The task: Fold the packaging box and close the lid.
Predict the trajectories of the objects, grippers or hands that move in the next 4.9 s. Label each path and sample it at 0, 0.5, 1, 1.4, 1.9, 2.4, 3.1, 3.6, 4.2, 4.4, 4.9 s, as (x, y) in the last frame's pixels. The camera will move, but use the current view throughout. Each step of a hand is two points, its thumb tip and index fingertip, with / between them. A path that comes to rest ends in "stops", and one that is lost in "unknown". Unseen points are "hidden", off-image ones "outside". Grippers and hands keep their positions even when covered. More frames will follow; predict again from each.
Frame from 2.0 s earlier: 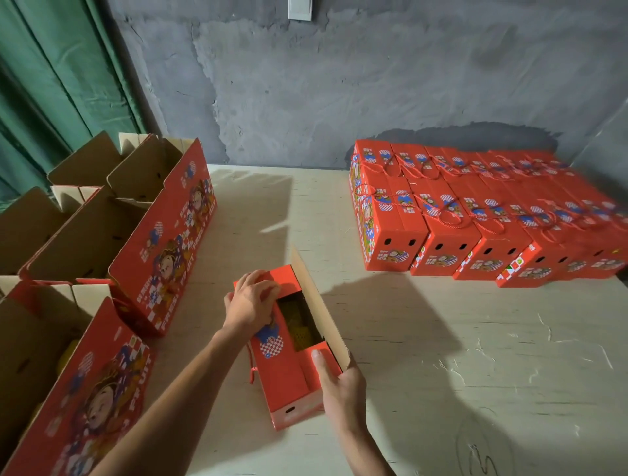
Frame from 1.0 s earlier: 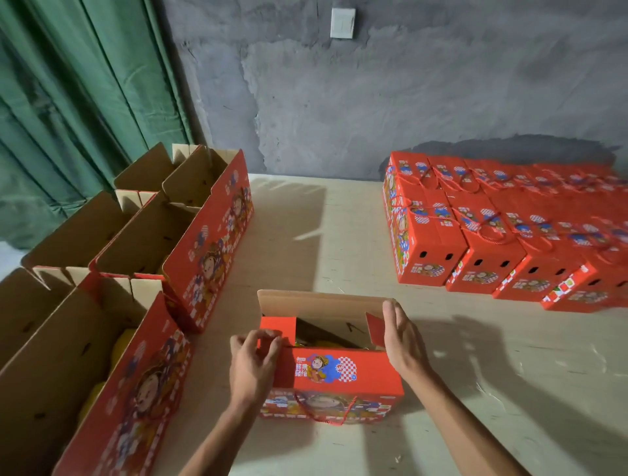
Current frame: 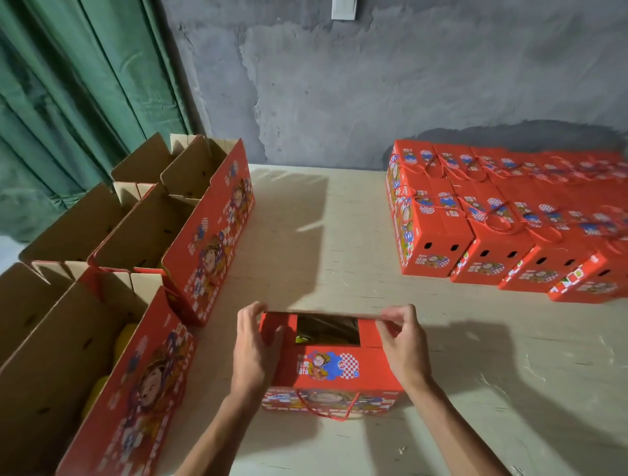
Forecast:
left hand: (278, 330)/(268, 304) (298, 350)/(280, 322) (299, 345)/(289, 307) (300, 339)/(306, 305) (321, 345)/(318, 303) (315, 347)/(314, 301) (290, 341)/(302, 304) (288, 341)/(305, 311) (283, 345)/(302, 325) (286, 341)/(302, 325) (298, 341)/(299, 331)
right hand: (380, 325)/(390, 317) (367, 352)/(379, 310) (364, 344)/(368, 316) (366, 342)/(362, 314) (356, 344)/(363, 321) (358, 343)/(347, 312) (359, 339)/(348, 314) (367, 345)/(352, 315) (371, 349)/(364, 326) (376, 347)/(365, 324) (380, 346)/(375, 332)

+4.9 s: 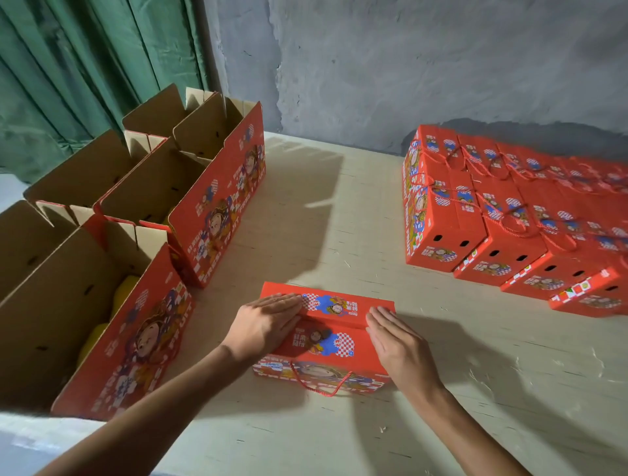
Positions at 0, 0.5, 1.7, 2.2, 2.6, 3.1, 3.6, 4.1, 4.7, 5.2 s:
left hand: (298, 315)/(299, 305) (304, 316)/(299, 304) (260, 306)/(269, 295) (275, 311)/(262, 304) (279, 308)/(267, 312) (300, 320)/(280, 310) (307, 319)/(290, 308) (297, 317)/(291, 315) (289, 303)/(288, 311) (285, 307)/(280, 319)
right hand: (378, 330)/(375, 316) (351, 334)/(372, 325) (394, 335)/(391, 321) (372, 334)/(392, 329) (369, 333)/(389, 334) (358, 339)/(382, 344) (358, 341)/(379, 346) (386, 330)/(387, 326) (394, 324)/(387, 326) (391, 327)/(383, 323)

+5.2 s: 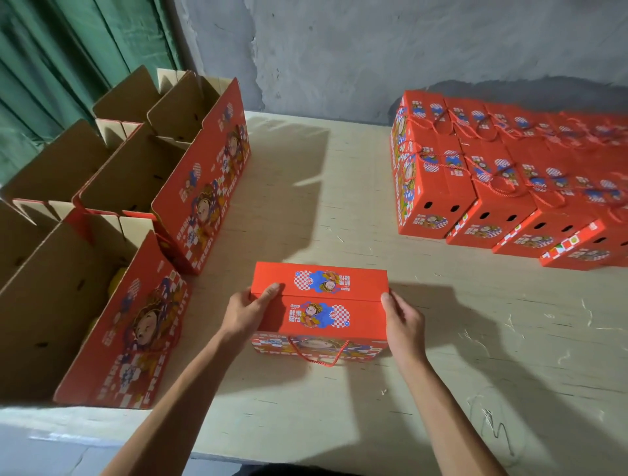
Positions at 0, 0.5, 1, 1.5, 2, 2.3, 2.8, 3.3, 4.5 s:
red cardboard fruit gift box: (319, 311) (319, 310) (325, 298) (323, 303) (337, 310) (337, 310) (338, 317) (335, 311) (371, 165)
left hand: (279, 285)/(276, 297) (270, 284)/(273, 299) (289, 259)/(282, 266) (306, 305)/(303, 310) (310, 283)/(309, 285) (311, 297)/(307, 307) (334, 238)/(323, 273) (331, 259)/(329, 250) (383, 170)/(376, 149)
right hand: (386, 295)/(377, 292) (382, 292)/(375, 303) (385, 297)/(394, 299) (387, 294)/(396, 300) (378, 334)/(368, 353) (370, 311)/(358, 315) (340, 248)/(320, 276) (341, 226)/(345, 243) (381, 85)/(380, 88)

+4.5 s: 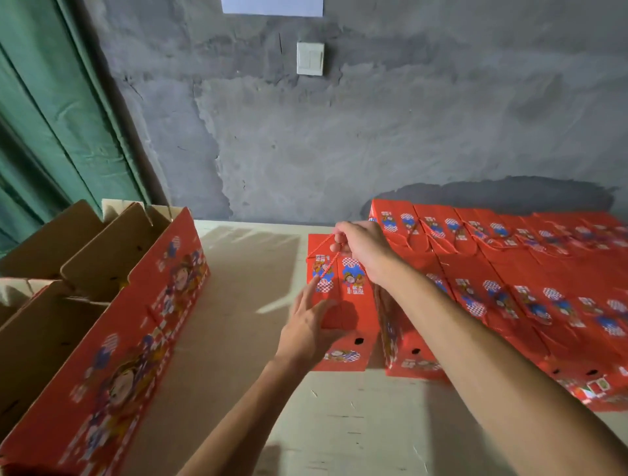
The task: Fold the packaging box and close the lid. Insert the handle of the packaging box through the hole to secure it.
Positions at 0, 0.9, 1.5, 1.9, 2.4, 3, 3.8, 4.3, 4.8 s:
red cardboard fruit gift box: (341, 299) (357, 239) stops
left hand: (351, 332)/(342, 302) (357, 246)/(360, 237) (356, 230)/(356, 221) (322, 239)/(319, 232) (121, 462)/(129, 441) outside outside outside outside
right hand: (338, 234)/(336, 240) (361, 192)/(359, 197) (374, 194)/(374, 191) (322, 218)/(329, 207) (128, 451)/(154, 403) outside outside outside outside

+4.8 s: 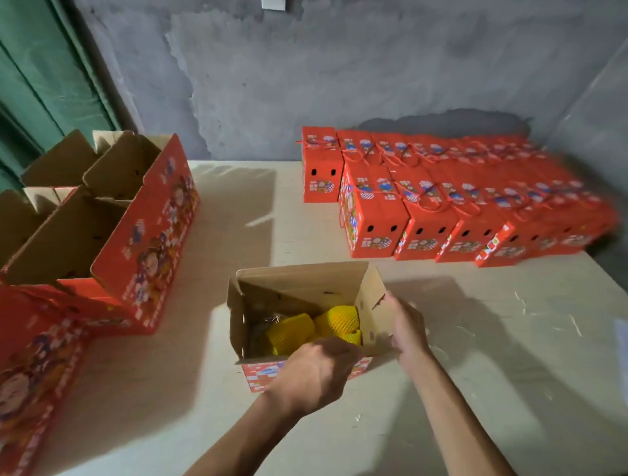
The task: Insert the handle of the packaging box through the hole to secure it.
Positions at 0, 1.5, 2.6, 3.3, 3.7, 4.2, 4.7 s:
red cardboard fruit gift box: (306, 324) (311, 332) (307, 332) (305, 338) (305, 336) (306, 331) (306, 331)
left hand: (351, 363)/(361, 359) (245, 293)/(260, 280) (270, 305)/(262, 297) (272, 302)/(256, 298) (278, 316)/(268, 293) (284, 324)/(270, 282) (283, 317)/(284, 285)
right hand: (387, 293)/(380, 304) (372, 268)/(369, 270) (351, 295)/(364, 285) (340, 300)/(352, 293) (339, 315)/(344, 292) (336, 321)/(338, 290) (336, 315)/(337, 292)

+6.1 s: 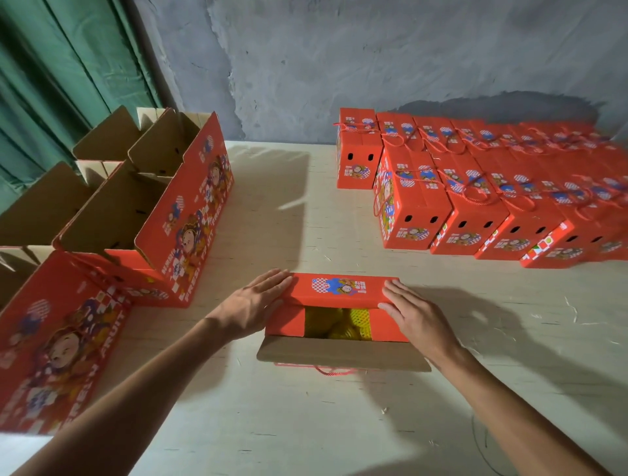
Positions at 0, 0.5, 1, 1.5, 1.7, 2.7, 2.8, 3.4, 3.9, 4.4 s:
left hand: (284, 296)/(290, 274) (280, 299)/(293, 278) (288, 305)/(296, 300) (314, 308)/(290, 297) (315, 306)/(301, 290) (315, 306)/(321, 283) (316, 307)/(317, 283) (301, 305)/(293, 279) (304, 310)/(283, 288) (338, 347)/(303, 350)
right hand: (386, 309)/(389, 291) (404, 311)/(390, 291) (393, 315)/(388, 300) (386, 308)/(389, 305) (387, 308)/(394, 308) (361, 313)/(388, 288) (359, 309)/(385, 296) (387, 316)/(403, 306) (399, 308)/(408, 311) (364, 280)/(360, 256)

